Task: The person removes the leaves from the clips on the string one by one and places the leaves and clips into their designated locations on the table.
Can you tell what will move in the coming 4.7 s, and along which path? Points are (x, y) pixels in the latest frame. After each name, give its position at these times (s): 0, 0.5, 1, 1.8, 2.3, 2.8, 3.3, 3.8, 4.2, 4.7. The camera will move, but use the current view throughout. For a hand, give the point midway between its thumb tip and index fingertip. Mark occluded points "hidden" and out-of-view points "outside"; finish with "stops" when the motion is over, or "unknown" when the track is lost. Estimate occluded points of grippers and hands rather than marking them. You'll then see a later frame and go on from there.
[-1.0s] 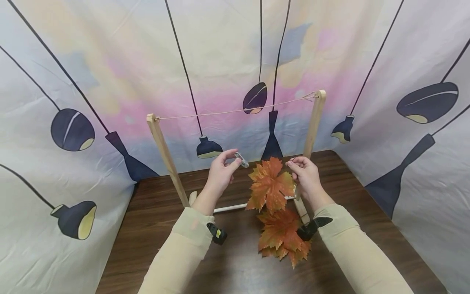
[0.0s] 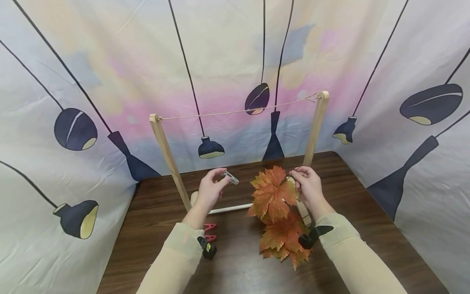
gray clothespin: (231, 177) (227, 189) (225, 198) (219, 214) (215, 219) (216, 228) (214, 237) (213, 243) (211, 245) (209, 247)
orange maple leaf: (273, 193) (274, 195) (275, 198) (274, 201) (274, 202) (274, 202) (273, 206) (273, 208) (274, 210) (276, 213)
left hand: (223, 174) (216, 184) (215, 196) (209, 210) (206, 217) (206, 227) (204, 236) (202, 243) (201, 246) (198, 250)
right hand: (290, 171) (289, 174) (291, 177) (291, 182) (291, 183) (290, 183) (288, 186) (289, 188) (289, 190) (290, 193)

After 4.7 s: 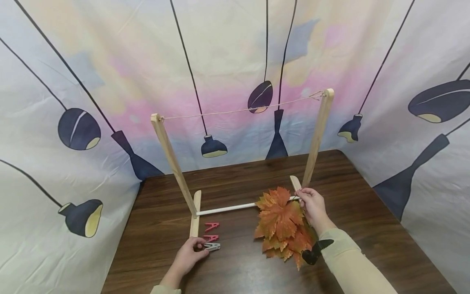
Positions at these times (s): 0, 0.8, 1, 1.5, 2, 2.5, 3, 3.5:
orange maple leaf: (279, 213) (280, 219) (280, 221) (280, 226) stops
left hand: (202, 249) (197, 252) (198, 253) (199, 253) (198, 243) (199, 238) stops
right hand: (294, 193) (294, 197) (293, 198) (294, 202) (295, 205) (296, 206) stops

